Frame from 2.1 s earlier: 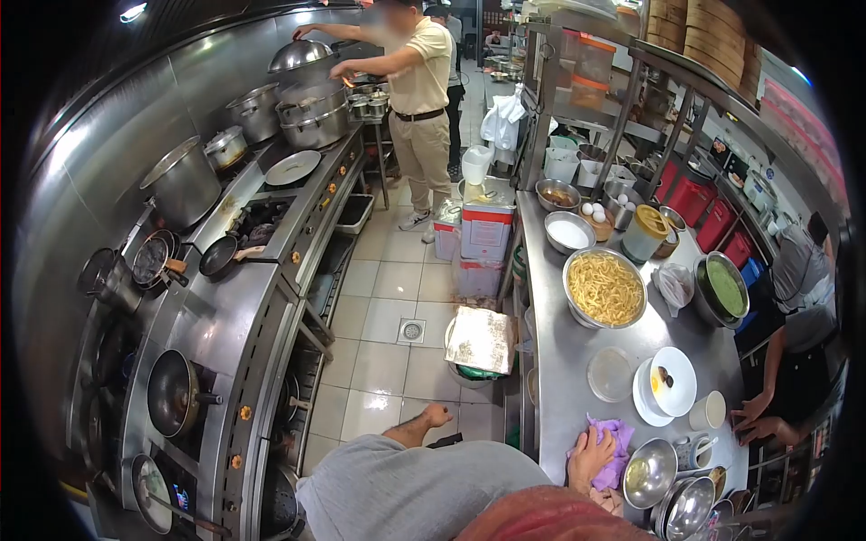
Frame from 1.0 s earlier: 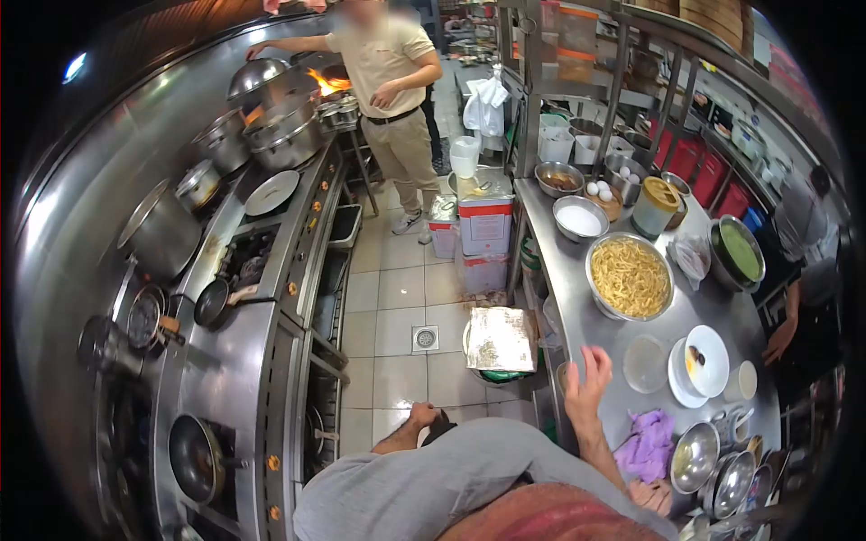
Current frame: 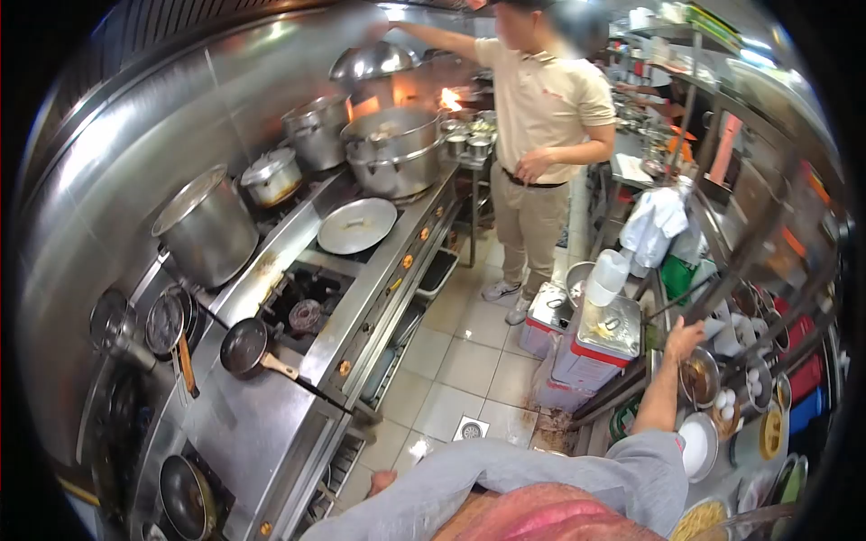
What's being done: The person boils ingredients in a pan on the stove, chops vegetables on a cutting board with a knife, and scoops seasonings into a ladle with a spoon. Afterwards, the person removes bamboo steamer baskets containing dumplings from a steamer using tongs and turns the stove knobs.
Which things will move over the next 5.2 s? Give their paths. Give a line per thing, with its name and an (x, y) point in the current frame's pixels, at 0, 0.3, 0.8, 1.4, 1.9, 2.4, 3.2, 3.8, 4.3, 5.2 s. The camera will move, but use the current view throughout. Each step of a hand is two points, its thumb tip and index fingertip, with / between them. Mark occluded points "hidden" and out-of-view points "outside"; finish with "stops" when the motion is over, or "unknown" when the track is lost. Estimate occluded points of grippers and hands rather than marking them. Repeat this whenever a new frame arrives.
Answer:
long metal tongs: (681, 300) (681, 300) (658, 308) (510, 177) (444, 91) (414, 69) (402, 85) (430, 76) (422, 91) (437, 104)
bamboo steamer basket with dumplings: hidden (376, 138) (376, 138) (376, 138) (376, 138) (376, 138) (377, 133) (385, 128) (379, 148) (396, 166)
left hand: (400, 469)/(395, 474) (420, 407)/(412, 406) (447, 393)/(438, 393) (460, 210)/(459, 190) (396, 180)/(388, 168) (354, 206)/(345, 206) (384, 184)/(375, 178) (398, 139)/(410, 120) (388, 158)/(403, 140) (398, 178)/(403, 150)
right hand: (682, 317)/(700, 321) (682, 318)/(693, 319) (674, 300)/(672, 305) (522, 152)/(516, 153) (448, 71)/(440, 76) (404, 63)/(404, 66) (391, 76)/(395, 80) (424, 53)/(425, 59) (415, 69)/(414, 75) (427, 86)/(430, 95)

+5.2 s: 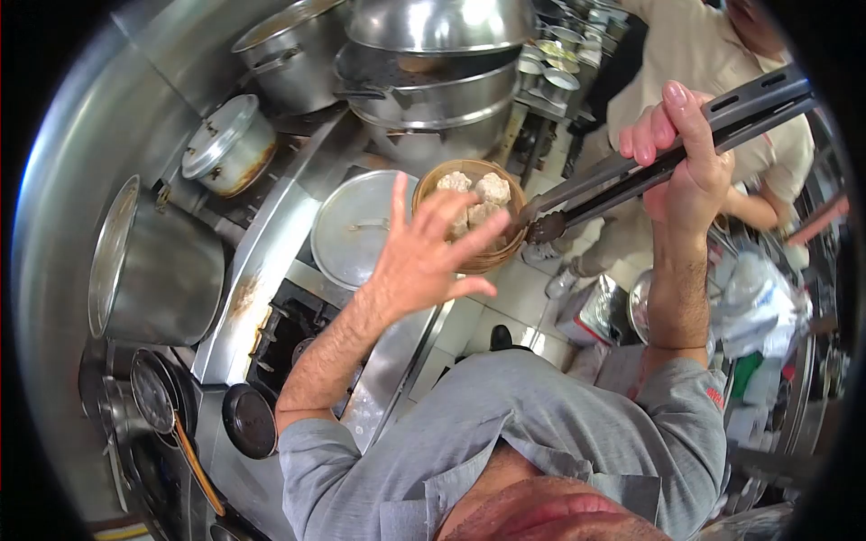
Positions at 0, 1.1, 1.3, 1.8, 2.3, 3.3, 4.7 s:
long metal tongs: (666, 151) (727, 536) (729, 539) outside outside outside outside
bamboo steamer basket with dumplings: (470, 212) (621, 465) (632, 465) (645, 469) (648, 476) (633, 526) (654, 535)
left hand: (481, 272)/(508, 217) (595, 506)/(628, 480) (604, 500)/(638, 476) (638, 517)/(680, 489) (638, 517)/(682, 495) outside/(623, 531) (618, 540)/(650, 535)
right hand: (679, 90)/(672, 122) (746, 522)/(732, 529) (744, 526)/(733, 529) outside outside outside outside

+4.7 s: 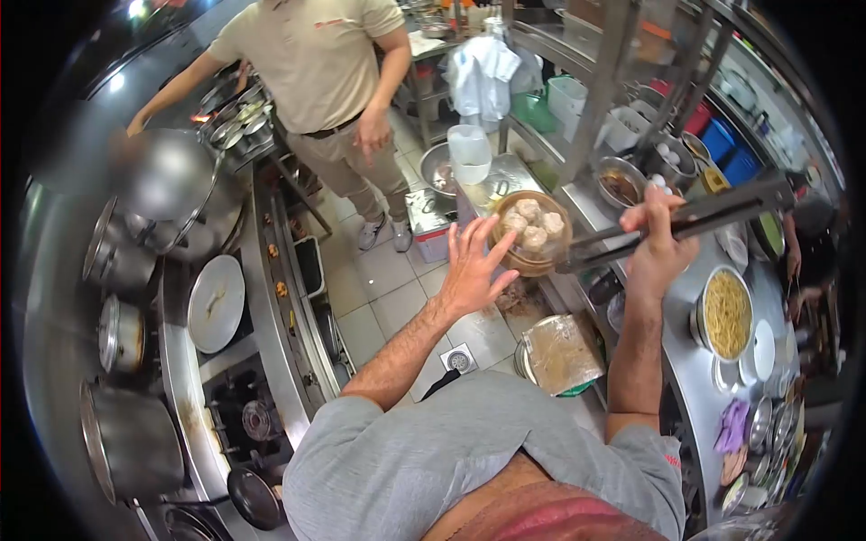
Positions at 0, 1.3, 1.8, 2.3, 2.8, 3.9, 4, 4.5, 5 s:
long metal tongs: (666, 226) (278, 84) (268, 81) (265, 77) (269, 78) (282, 76) (283, 75) (292, 91) (417, 116)
bamboo steamer basket with dumplings: (529, 231) (270, 174) (263, 166) (258, 159) (265, 160) (274, 160) (275, 160) (282, 170) (363, 180)
left hand: (514, 277)/(515, 233) (283, 196)/(276, 165) (268, 191)/(246, 173) (262, 178)/(244, 163) (266, 180)/(245, 161) (280, 172)/(273, 162) (282, 171)/(274, 161) (289, 183)/(281, 164) (372, 199)/(370, 184)
right hand: (653, 186)/(651, 203) (260, 87)/(268, 90) (252, 84)/(260, 87) (249, 84)/(256, 87) (252, 84)/(260, 88) (265, 85)/(272, 89) (267, 85)/(273, 89) (274, 97)/(281, 102) (390, 109)/(394, 122)

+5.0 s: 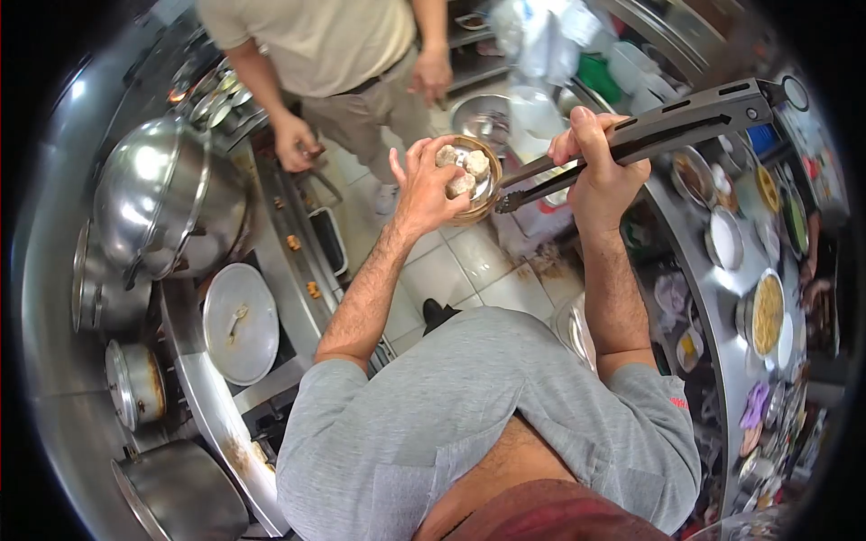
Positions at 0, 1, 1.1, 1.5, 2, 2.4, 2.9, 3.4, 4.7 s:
long metal tongs: (629, 141) (767, 504) (771, 515) hidden hidden (826, 329) hidden (819, 363) outside
bamboo steamer basket with dumplings: (463, 179) (750, 438) (762, 455) (805, 412) (818, 342) (804, 318) (823, 360) hidden hidden
left hand: (464, 200)/(460, 178) (733, 413)/(768, 383) (742, 416)/(769, 388) (777, 472)/(772, 484) unknown
right hand: (579, 110)/(581, 132) (778, 487)/(773, 489) unknown

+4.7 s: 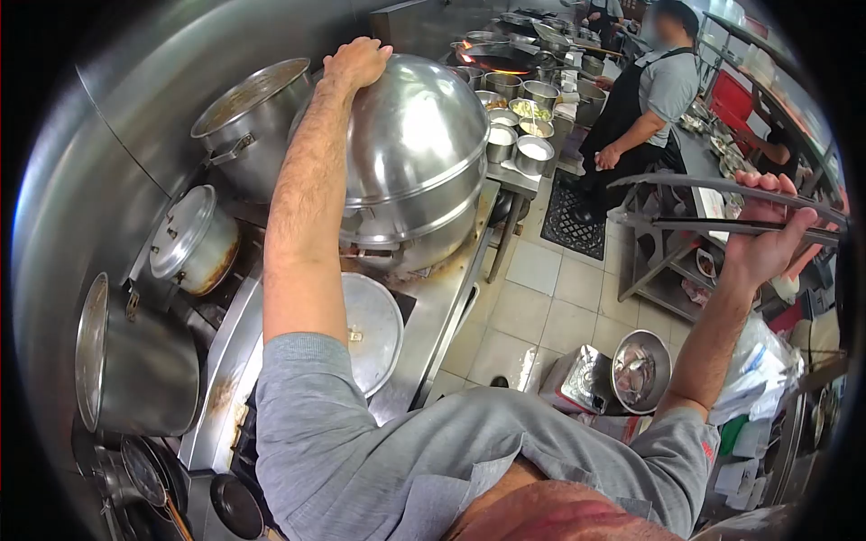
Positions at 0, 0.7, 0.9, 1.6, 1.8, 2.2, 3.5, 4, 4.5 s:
long metal tongs: (737, 207) (545, 17) (464, 24) (435, 26) (431, 41) (453, 41) (759, 508) hidden hidden
bamboo steamer basket with dumplings: hidden hidden hidden (405, 108) (410, 127) (416, 124) (675, 452) (675, 532) outside
domed steel steamer lid: (403, 124) (329, 97) (314, 96) (299, 101) (303, 103) (307, 105) (383, 125) stops
left hand: (386, 51)/(374, 42) (252, 46)/(247, 44) (233, 52)/(228, 52) (219, 62)/(215, 59) (220, 61)/(216, 59) (220, 59)/(217, 58) (617, 448)/(639, 476) (628, 526)/outside outside
right hand: (812, 226)/(779, 174) (566, 7)/(539, 10) (470, 3)/(455, 15) (421, 18)/(415, 35) (417, 24)/(416, 42) (433, 24)/(440, 37) unknown

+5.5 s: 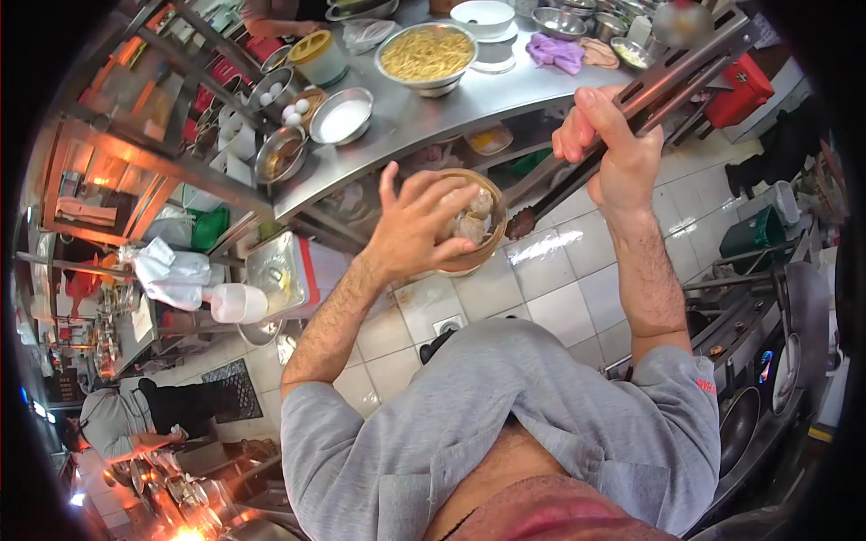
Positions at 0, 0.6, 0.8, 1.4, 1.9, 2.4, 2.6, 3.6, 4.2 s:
long metal tongs: (622, 128) (624, 8) outside outside outside (245, 130) (268, 162) hidden hidden
bamboo steamer basket with dumplings: (455, 219) (526, 81) (514, 23) outside outside (402, 8) (402, 8) hidden hidden
left hand: (471, 249)/(471, 192) (543, 98)/(537, 71) (513, 51)/(495, 20) (439, 170)/(407, 169) (430, 175)/(400, 174) (370, 301)/(341, 308) (381, 371)/(358, 384) outside (526, 519)/(515, 534)
right hand: (587, 91)/(597, 131) outside/(609, 4) outside outside outside (215, 125)/(231, 139) (237, 153)/(253, 171) (290, 405)/(283, 400) (313, 491)/(311, 493)

